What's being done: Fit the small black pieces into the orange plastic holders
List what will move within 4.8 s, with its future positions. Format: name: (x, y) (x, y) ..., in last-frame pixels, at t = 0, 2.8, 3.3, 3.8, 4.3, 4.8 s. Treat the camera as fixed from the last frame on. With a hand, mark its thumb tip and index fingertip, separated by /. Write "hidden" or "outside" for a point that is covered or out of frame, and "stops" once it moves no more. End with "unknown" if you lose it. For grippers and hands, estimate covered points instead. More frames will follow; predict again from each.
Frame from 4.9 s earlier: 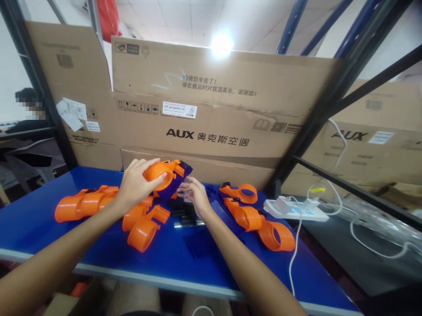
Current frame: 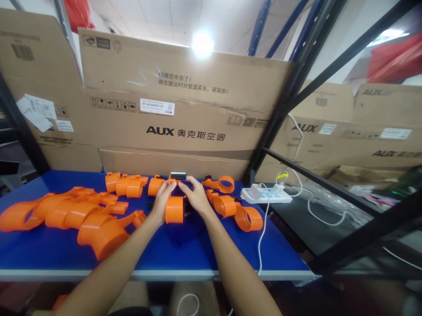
orange plastic tape holder: (175, 204) (165, 211) (161, 209) (167, 210) (171, 211) (173, 218)
dark blue plastic piece: hidden (173, 181) (169, 179) (174, 185) (180, 189) (185, 193)
left hand: (174, 182)/(176, 180) (164, 181)/(171, 187) (161, 178)/(167, 188) (167, 181)/(169, 188) (172, 183)/(171, 189) (175, 185)/(177, 188)
right hand: (180, 182)/(179, 181) (187, 251)/(184, 223) (166, 245)/(167, 241) (190, 215)/(186, 216) (179, 190)/(179, 179) (182, 193)/(181, 182)

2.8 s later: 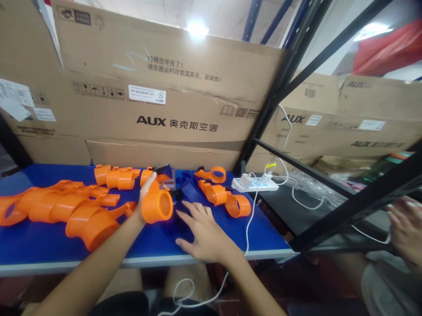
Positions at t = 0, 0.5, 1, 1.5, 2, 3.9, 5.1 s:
orange plastic tape holder: (157, 201) (153, 199) (159, 200) (163, 202) (166, 208) (164, 207) (161, 202)
dark blue plastic piece: (165, 172) (160, 170) (166, 176) (172, 180) (176, 183) (178, 186) (190, 180)
left hand: (155, 172)/(162, 178) (153, 169)/(158, 179) (159, 171)/(161, 179) (164, 174)/(163, 180) (167, 175)/(169, 179) unknown
right hand: (179, 238)/(176, 212) (158, 234)/(159, 230) (181, 203)/(178, 205) (170, 181)/(171, 170) (174, 184)/(173, 173) (174, 187)/(172, 177) (195, 170)/(195, 166)

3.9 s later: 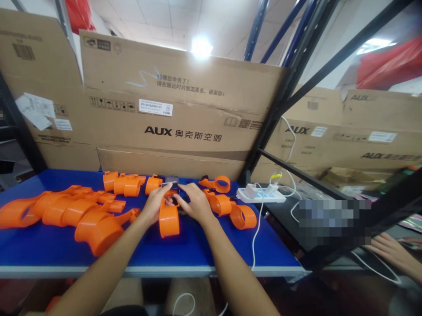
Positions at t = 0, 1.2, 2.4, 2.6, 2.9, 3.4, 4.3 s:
dark blue plastic piece: (183, 194) (194, 188) hidden hidden hidden hidden hidden
right hand: (178, 195)/(177, 185) (200, 179)/(200, 175) (196, 174)/(195, 172) (193, 176)/(190, 173) (185, 189)/(179, 176) (185, 186)/(182, 179) (183, 183)/(184, 184)

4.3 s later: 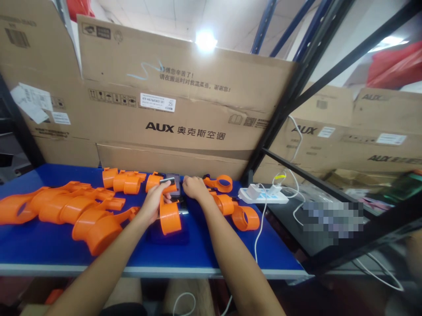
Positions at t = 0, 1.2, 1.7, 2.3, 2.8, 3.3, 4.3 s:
orange plastic tape holder: (169, 212) (170, 209) (146, 206) (156, 210) (165, 218) (162, 215) (151, 206)
left hand: (170, 181)/(168, 189) (170, 182)/(171, 187) (148, 177)/(151, 188) (162, 178)/(161, 187) (170, 189)/(171, 187) (169, 186)/(170, 185) (152, 177)/(152, 187)
right hand: (184, 182)/(185, 182) (178, 185)/(177, 181) (180, 190)/(180, 187) (178, 188)/(176, 187) (177, 184)/(177, 185) (179, 182)/(180, 185) (184, 208)/(183, 207)

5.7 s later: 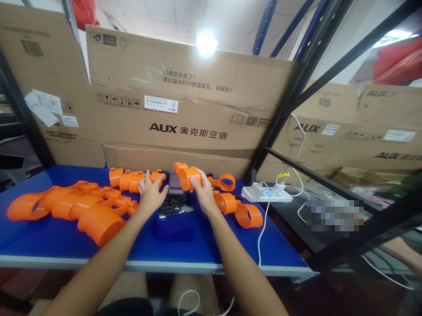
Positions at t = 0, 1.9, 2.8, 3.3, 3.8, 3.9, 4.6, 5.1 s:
orange plastic tape holder: (188, 176) (143, 182) stops
orange plastic tape holder: (157, 179) (155, 163) (184, 188) (176, 201) (176, 204) (176, 203) (169, 204) (164, 202)
dark blue plastic piece: hidden hidden hidden hidden hidden hidden (178, 177) (197, 185)
left hand: (166, 185)/(163, 175) (158, 181)/(160, 186) (171, 183)/(172, 178) (172, 185)/(172, 179) (173, 184)/(173, 180) (172, 183)/(173, 180) (167, 181)/(168, 185) (163, 178)/(164, 183)
right hand: (191, 176)/(191, 167) (156, 178)/(157, 175) (191, 178)/(192, 172) (183, 184)/(180, 185) (185, 185)/(179, 184) (184, 185)/(178, 185) (182, 186)/(177, 186) (205, 184)/(203, 176)

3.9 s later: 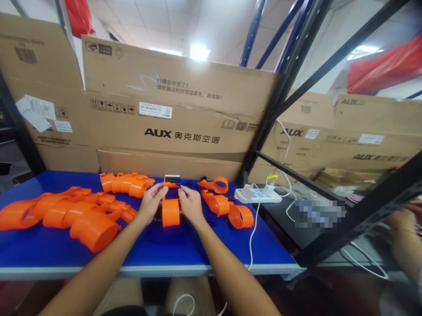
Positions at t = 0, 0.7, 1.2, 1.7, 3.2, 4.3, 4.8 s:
orange plastic tape holder: (171, 206) (164, 208) (159, 206) (161, 206) (166, 210) (167, 214) (168, 214)
dark blue plastic piece: hidden (173, 181) (191, 188) (187, 191) (178, 193) stops
left hand: (167, 187)/(168, 184) (161, 185)/(163, 189) (158, 182)/(159, 187) (161, 184)/(161, 186) (163, 184)/(165, 186) (168, 187)/(169, 188) (167, 187)/(166, 187)
right hand: (179, 189)/(173, 189) (176, 189)/(172, 190) (199, 187)/(197, 180) (184, 188)/(183, 180) (176, 194)/(173, 184) (180, 197)/(174, 183) (175, 195)/(174, 184)

